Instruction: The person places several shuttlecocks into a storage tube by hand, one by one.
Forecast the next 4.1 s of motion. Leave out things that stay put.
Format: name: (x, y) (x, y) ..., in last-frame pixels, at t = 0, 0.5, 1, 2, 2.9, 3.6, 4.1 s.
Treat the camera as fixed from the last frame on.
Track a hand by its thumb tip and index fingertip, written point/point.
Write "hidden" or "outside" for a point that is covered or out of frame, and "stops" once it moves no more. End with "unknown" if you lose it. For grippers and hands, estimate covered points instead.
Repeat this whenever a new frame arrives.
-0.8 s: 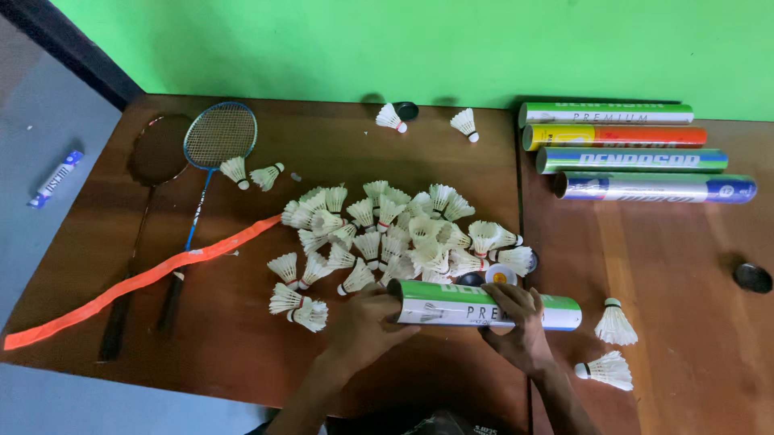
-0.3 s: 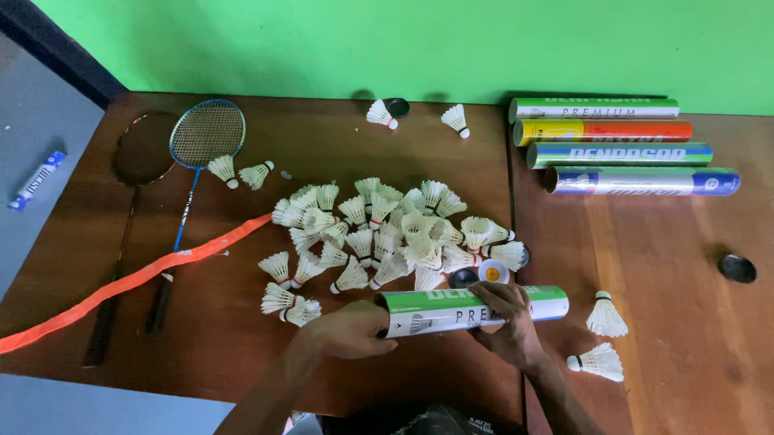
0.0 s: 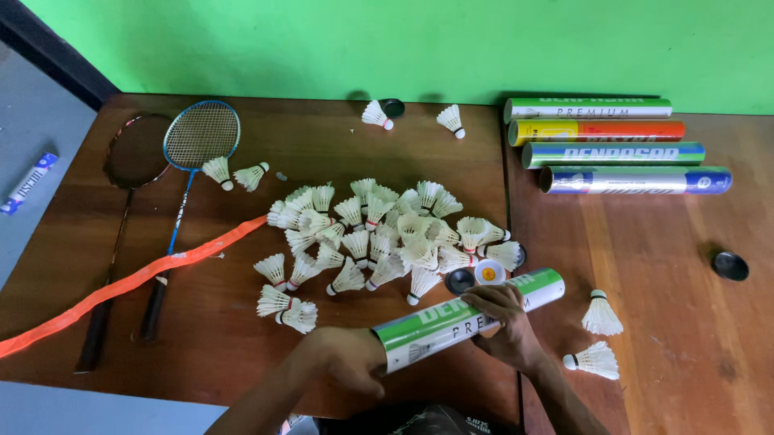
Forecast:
green and white Premium shuttlecock tube: (468, 319) (473, 312) (477, 309) (477, 319) (478, 317) (484, 312) (488, 315)
white feather shuttlecock: (385, 271) (385, 271) (385, 271) (385, 271) (385, 271) (391, 266) (417, 280)
left hand: (381, 390)/(395, 362) (411, 357)/(420, 323) (393, 347)/(414, 321) (403, 387)/(423, 351) (410, 368)/(414, 336) (381, 284)/(393, 266) (407, 296)/(399, 288)
right hand: (467, 330)/(465, 295) (476, 333)/(474, 288) (472, 324)/(471, 284) (474, 331)/(471, 299) (470, 337)/(457, 299) (470, 333)/(455, 299) (443, 322)/(447, 288)

